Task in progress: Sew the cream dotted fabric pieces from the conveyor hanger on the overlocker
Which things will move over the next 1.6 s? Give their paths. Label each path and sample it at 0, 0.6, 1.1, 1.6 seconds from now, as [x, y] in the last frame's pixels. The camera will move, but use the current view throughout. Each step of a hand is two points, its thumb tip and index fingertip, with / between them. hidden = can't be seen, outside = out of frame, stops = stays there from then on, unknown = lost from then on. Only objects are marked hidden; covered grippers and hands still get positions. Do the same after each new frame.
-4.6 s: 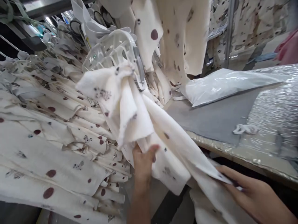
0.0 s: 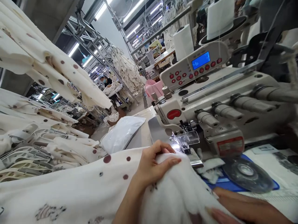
cream dotted fabric pieces: [128, 184] [136, 179] [153, 172] [147, 188]
left hand: [180, 159]/[173, 154] [181, 170]/[191, 152] [155, 119]/[158, 116] [128, 154]/[126, 147]

